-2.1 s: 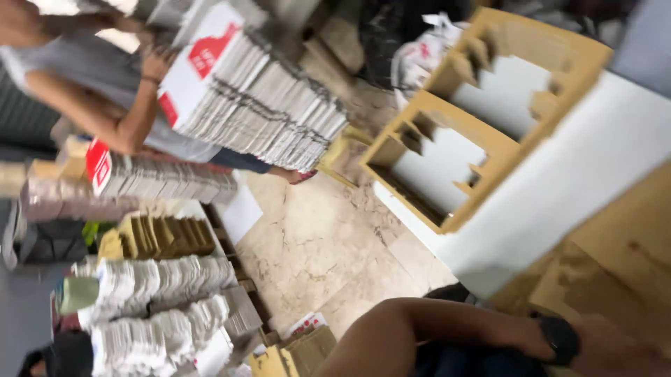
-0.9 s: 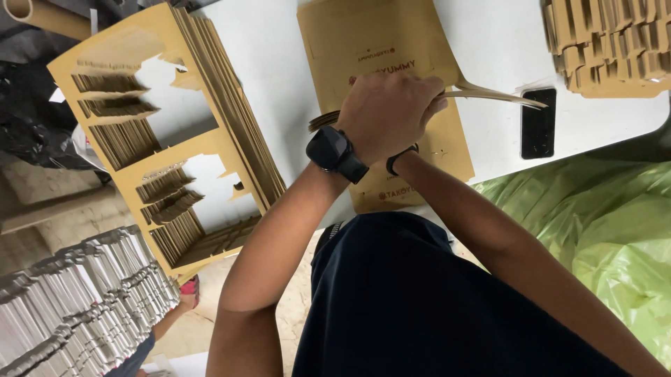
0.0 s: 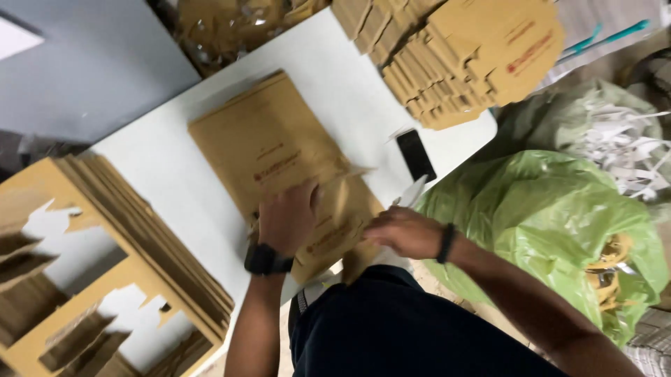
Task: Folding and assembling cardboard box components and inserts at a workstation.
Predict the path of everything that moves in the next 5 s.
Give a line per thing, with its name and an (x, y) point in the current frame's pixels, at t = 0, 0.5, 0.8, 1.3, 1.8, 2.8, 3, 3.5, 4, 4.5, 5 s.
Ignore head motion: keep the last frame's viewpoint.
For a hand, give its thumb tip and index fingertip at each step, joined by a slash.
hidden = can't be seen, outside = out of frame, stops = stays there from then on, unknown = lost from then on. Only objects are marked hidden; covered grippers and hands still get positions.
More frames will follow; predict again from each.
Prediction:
die-cut cardboard sheet frame: (320, 188) (310, 222) (319, 218) (347, 167) (535, 127) (283, 194) (285, 194) stops
printed cardboard box blanks: (351, 232) (554, 46) (507, 41) (501, 40) (501, 40) hidden hidden hidden hidden hidden hidden
left hand: (320, 190)/(313, 191) (348, 262)/(345, 259) (344, 263)/(345, 252) (349, 193)/(348, 178) (618, 239)/(483, 28) (347, 230)/(315, 201) (347, 225)/(315, 200) (351, 225)/(314, 195) (275, 267)/(260, 263) (266, 254)/(266, 256) (265, 248)/(262, 253)
right hand: (371, 243)/(367, 244) (537, 4)/(511, 2) (474, 5)/outside (491, 103)/(490, 96) (400, 213)/(395, 192) (353, 217)/(353, 208) (363, 229)/(356, 207) (361, 239)/(362, 230) (371, 236)/(376, 231) (322, 229)/(323, 223) (271, 246)/(284, 250)

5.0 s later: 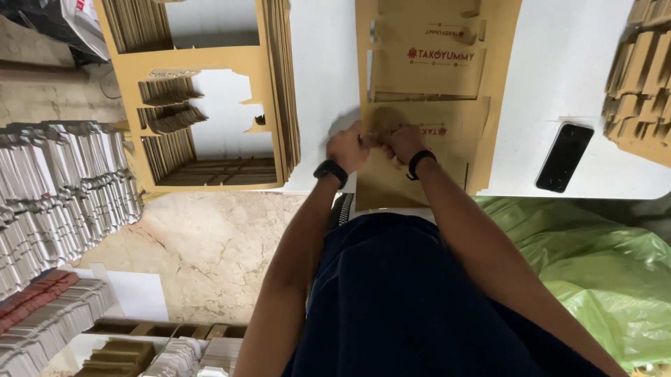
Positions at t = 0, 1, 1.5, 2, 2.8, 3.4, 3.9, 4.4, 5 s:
left hand: (368, 136)/(359, 137) (384, 151)/(380, 145) (358, 151)/(351, 151) (358, 168)/(353, 166) (374, 190)/(363, 194) (377, 152)/(367, 161) (374, 156)/(365, 159) (375, 151)/(365, 136) (379, 158)/(361, 139)
right hand: (375, 137)/(383, 150) (391, 150)/(400, 154) (368, 153)/(382, 167) (383, 164)/(385, 175) (387, 179)/(397, 187) (382, 184)/(389, 190) (386, 180)/(392, 188) (385, 154)/(384, 152) (382, 151)/(390, 161)

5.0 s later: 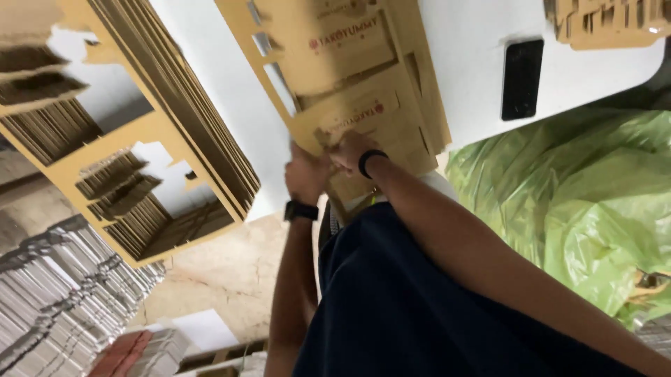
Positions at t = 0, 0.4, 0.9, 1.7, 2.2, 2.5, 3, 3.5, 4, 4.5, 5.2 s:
left hand: (327, 159)/(304, 147) (345, 168)/(307, 152) (416, 166)/(393, 114) (419, 164)/(391, 115) (413, 153)/(391, 117) (410, 120)/(357, 102) (413, 116)/(352, 101) (414, 108)/(346, 100) (411, 106)/(343, 101) (412, 109)/(345, 102) (415, 138)/(360, 95)
right hand: (327, 152)/(339, 157) (439, 127)/(444, 132) (436, 167)/(444, 157) (440, 145)/(443, 131) (423, 124)/(428, 116) (419, 119)/(422, 110) (415, 115)/(416, 106) (416, 120)/(418, 111) (417, 114)/(416, 112) (413, 119)/(415, 115) (410, 110)/(405, 117)

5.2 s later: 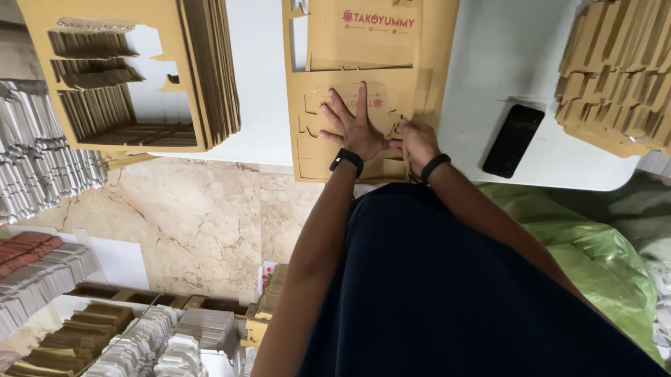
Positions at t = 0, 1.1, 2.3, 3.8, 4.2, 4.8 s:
left hand: (394, 147)/(362, 83) (396, 146)/(359, 83) (383, 103)/(335, 86) (321, 145)/(298, 139) (304, 175)/(293, 178) (340, 177)/(331, 184)
right hand: (400, 119)/(394, 126) (405, 119)/(400, 125) (397, 98)/(394, 110) (406, 94)/(405, 104) (402, 107)/(399, 116) (404, 101)/(400, 104)

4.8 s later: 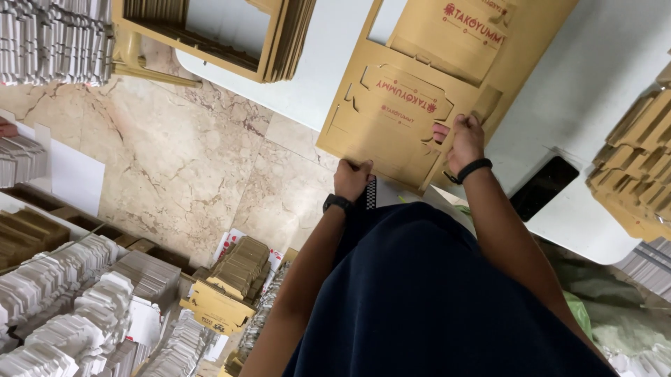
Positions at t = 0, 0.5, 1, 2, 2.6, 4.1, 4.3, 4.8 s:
die-cut cardboard sheet frame: (425, 65) (424, 66) (424, 72) (428, 54) (426, 55) (422, 41) outside outside
printed cardboard box blanks: (396, 120) (394, 123) (391, 123) (396, 115) (395, 114) (391, 104) stops
left hand: (370, 162)/(356, 167) (371, 165)/(367, 167) (367, 164)/(360, 166) (334, 117)/(327, 115) (375, 56)/(378, 24) (328, 35)/outside outside outside
right hand: (461, 112)/(454, 114) (461, 116)/(453, 116) (461, 116)/(455, 113) (465, 98)/(461, 106) (466, 106)/(459, 112) (476, 98)/(533, 55) (430, 62)/outside outside

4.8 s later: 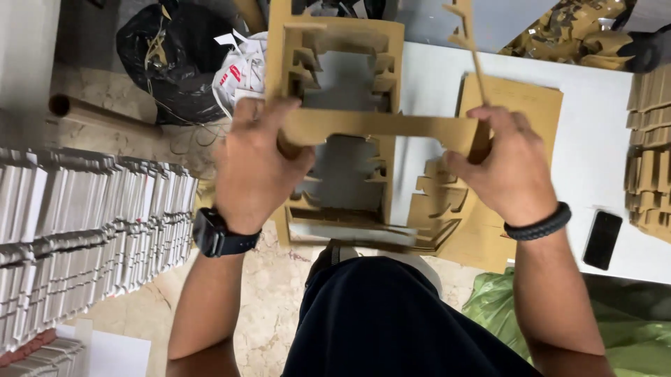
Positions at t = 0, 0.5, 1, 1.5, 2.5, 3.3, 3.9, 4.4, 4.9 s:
die-cut cardboard sheet frame: (380, 125) (348, 98) (340, 120) (339, 120) (342, 126) stops
printed cardboard box blanks: (467, 215) (467, 215) (467, 215) (467, 215) (457, 215) (461, 228) (460, 266) (492, 279) (636, 262)
left hand: (301, 144)/(298, 98) (280, 120)/(269, 80) (295, 133)/(287, 105) (307, 138)/(293, 93) (420, 267)/(421, 247) (451, 239)/(425, 216) (438, 271)/(433, 264) (480, 300)/(459, 278) (635, 305)/outside
right hand: (452, 157)/(471, 116) (418, 123)/(426, 86) (382, 141)/(388, 115) (372, 136)/(396, 108) (479, 226)/(518, 219) (497, 251)/(512, 254) (500, 286)/(498, 273) (543, 303)/(544, 287) outside

